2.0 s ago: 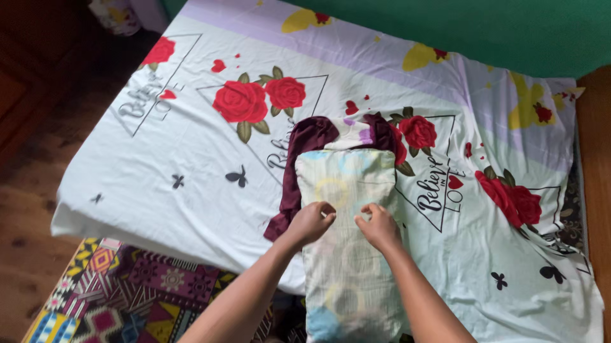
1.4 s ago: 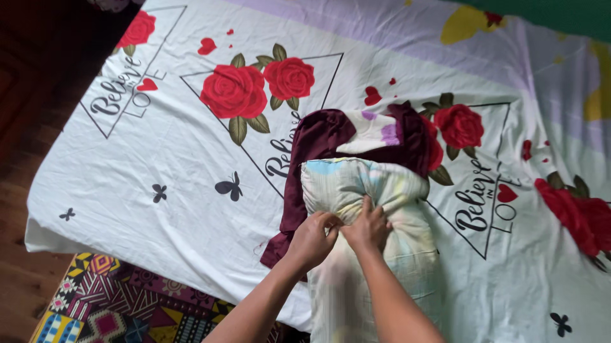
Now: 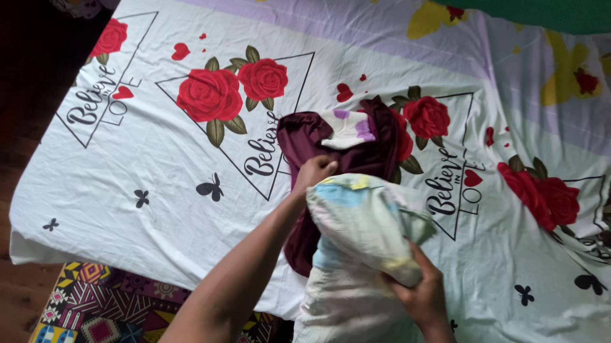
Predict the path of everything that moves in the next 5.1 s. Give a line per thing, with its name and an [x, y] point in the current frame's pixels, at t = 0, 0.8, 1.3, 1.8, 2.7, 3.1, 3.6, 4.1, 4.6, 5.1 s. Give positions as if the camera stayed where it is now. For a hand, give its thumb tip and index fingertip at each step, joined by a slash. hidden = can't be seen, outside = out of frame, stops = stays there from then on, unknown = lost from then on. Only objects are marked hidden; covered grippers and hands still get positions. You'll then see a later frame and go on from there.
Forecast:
cream pillow with pastel pattern: [361, 259] [343, 291] [391, 284] [379, 301] [365, 308] [381, 322] [376, 324] [357, 298] [376, 291] [358, 278]
maroon pillowcase with purple and white panel: [336, 157] [399, 213] [475, 151] [490, 180] [388, 207] [330, 210] [321, 196] [333, 201] [412, 223] [392, 191]
left hand: [338, 165]/[334, 165] [345, 300]/[353, 279] [317, 163]/[325, 151] [349, 218]/[315, 148] [293, 290]/[286, 274] [390, 253]/[382, 233] [387, 225]/[380, 213] [424, 269]/[428, 268] [382, 270]/[380, 245] [379, 216]/[384, 203]
right hand: [386, 277]/[403, 247] [408, 241]/[434, 212] [526, 251]/[567, 216] outside/[603, 225] [370, 225]/[419, 208] [313, 254]/[337, 230] [338, 278]/[358, 257] [344, 229]/[353, 221] [451, 230]/[441, 217] [379, 227]/[382, 217]

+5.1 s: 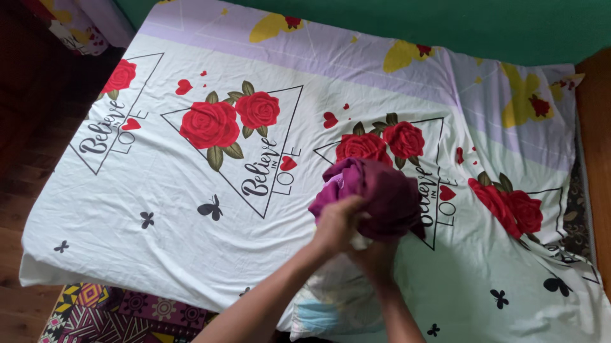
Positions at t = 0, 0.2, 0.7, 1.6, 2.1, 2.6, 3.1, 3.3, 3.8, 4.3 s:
cream pillow with pastel pattern: [344, 272] [348, 286] [399, 234] [344, 284] [329, 274] [325, 266] [327, 270] [319, 283] [315, 288] [312, 284]
maroon pillowcase with purple and white panel: [370, 195] [369, 200] [448, 158] [358, 226] [348, 208] [351, 203] [328, 233] [327, 214] [316, 216] [300, 194]
left hand: [359, 213]/[362, 201] [384, 240]/[383, 225] [343, 191]/[349, 145] [296, 326]/[298, 323] [291, 275]/[280, 274] [296, 219]/[298, 218] [326, 316]/[332, 313] [291, 269]/[296, 266] [316, 266]/[325, 264] [291, 297]/[298, 286]
right hand: [361, 227]/[364, 220] [384, 218]/[381, 210] [497, 230]/[478, 213] [381, 248]/[396, 252] [338, 253]/[352, 234] [331, 247]/[354, 224] [304, 236]/[320, 211] [310, 258]/[322, 234] [321, 282]/[330, 267] [306, 222]/[314, 208]

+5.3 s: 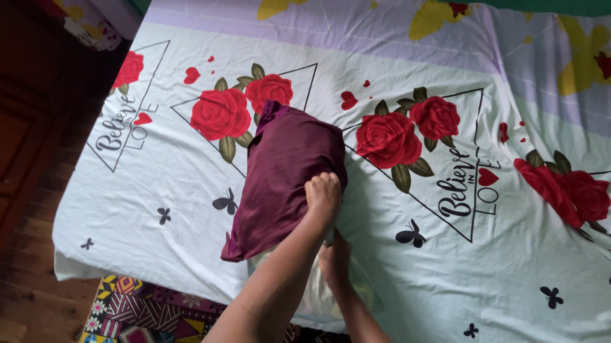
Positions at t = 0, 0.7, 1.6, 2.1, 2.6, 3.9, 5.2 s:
cream pillow with pastel pattern: [315, 262] [308, 257] [351, 239] [358, 248] [390, 239] [353, 280] [395, 286]
maroon pillowcase with purple and white panel: [286, 179] [284, 175] [406, 190] [406, 191] [429, 180] [402, 200] [386, 206]
left hand: [332, 183]/[330, 182] [316, 195]/[316, 191] [304, 237]/[303, 225] [303, 219]/[311, 194] [326, 199]/[324, 198] [351, 259]/[350, 252] [282, 237]/[294, 233]
right hand: [324, 236]/[329, 228] [302, 241]/[330, 212] [374, 229]/[396, 231] [368, 251]/[386, 251] [433, 245]/[439, 230] [386, 250]/[397, 248] [480, 285]/[471, 275]

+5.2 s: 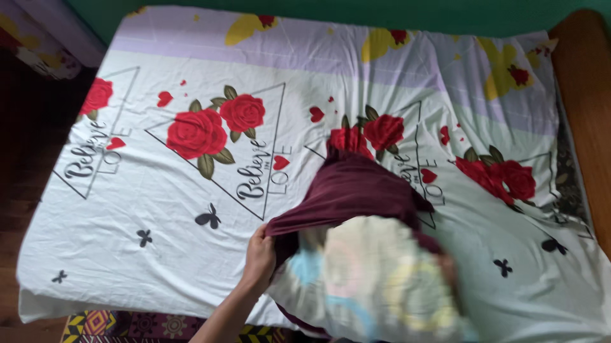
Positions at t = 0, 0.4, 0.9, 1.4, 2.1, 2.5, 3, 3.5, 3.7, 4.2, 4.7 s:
cream pillow with pastel pattern: [372, 267] [401, 235] [375, 262] [340, 284] [355, 220] [329, 223] [314, 254] [325, 269] [325, 262] [312, 295] hidden
maroon pillowcase with purple and white panel: [358, 195] [397, 317] outside [345, 224] [369, 279] [346, 269] [321, 294] [334, 300] [337, 290] [330, 310] [316, 312]
left hand: [272, 230]/[282, 227] [298, 214]/[301, 215] [286, 231]/[287, 229] [306, 253]/[306, 251] [223, 148]/[232, 153] [223, 184]/[229, 187] [218, 201]/[228, 195] [266, 276]/[255, 246] [296, 326]/[280, 306] outside [264, 315]/[241, 302]
right hand: [439, 252]/[431, 246] [488, 218]/[480, 192] [437, 243]/[436, 204] [368, 250]/[373, 246] [516, 165]/[485, 161] [457, 182]/[449, 177] [351, 301]/[375, 273] [319, 321]/[324, 295] [321, 320]/[329, 291] [368, 340]/[366, 323] [376, 336]/[370, 284]

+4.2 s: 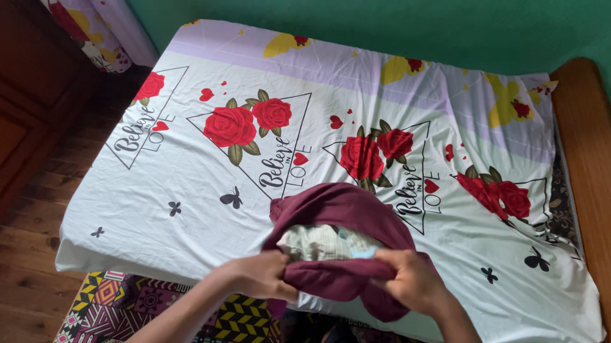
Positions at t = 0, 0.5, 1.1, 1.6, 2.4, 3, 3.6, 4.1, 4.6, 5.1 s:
maroon pillowcase with purple and white panel: [344, 257] [332, 256] [335, 257] [327, 231] [366, 162] [336, 205] [337, 199] [344, 178] [339, 202] [339, 202]
left hand: [296, 298]/[282, 290] [289, 254]/[270, 245] [308, 185]/[309, 194] [296, 152]/[288, 153] [307, 99]/[304, 87] [286, 238]/[271, 236] [289, 196]/[287, 207] [301, 199]/[295, 198] [334, 196]/[321, 167] [337, 230]/[329, 199]
right hand: [372, 284]/[372, 273] [380, 279]/[378, 240] [334, 308]/[355, 257] [351, 256]/[382, 214] [436, 115]/[462, 97] [368, 251]/[374, 257] [369, 214]/[379, 221] [396, 211]/[406, 219] [361, 198]/[377, 180] [337, 228]/[353, 201]

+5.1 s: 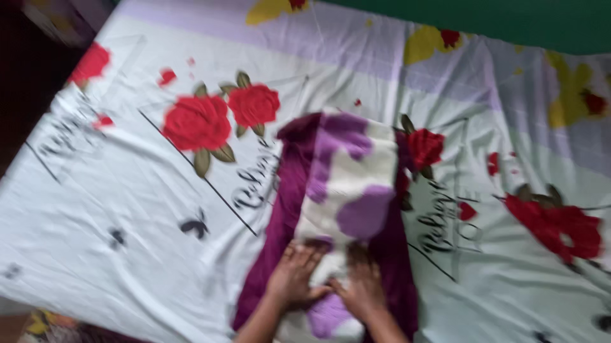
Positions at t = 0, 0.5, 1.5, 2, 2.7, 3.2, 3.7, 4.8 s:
maroon pillowcase with purple and white panel: [336, 229] [336, 229] [336, 229] [336, 229] [336, 229] [336, 229] [336, 229] [319, 225]
left hand: [332, 291]/[323, 245] [344, 213]/[331, 166] [346, 145]/[324, 113] [343, 150]/[324, 119] [343, 145]/[325, 115] [343, 172]/[320, 137] [330, 271]/[308, 228] [253, 304]/[251, 288]
right hand: [332, 283]/[354, 245] [346, 203]/[371, 169] [353, 153]/[376, 127] [358, 150]/[381, 125] [362, 145]/[381, 122] [367, 157]/[390, 135] [357, 258]/[375, 231] [382, 313]/[396, 318]

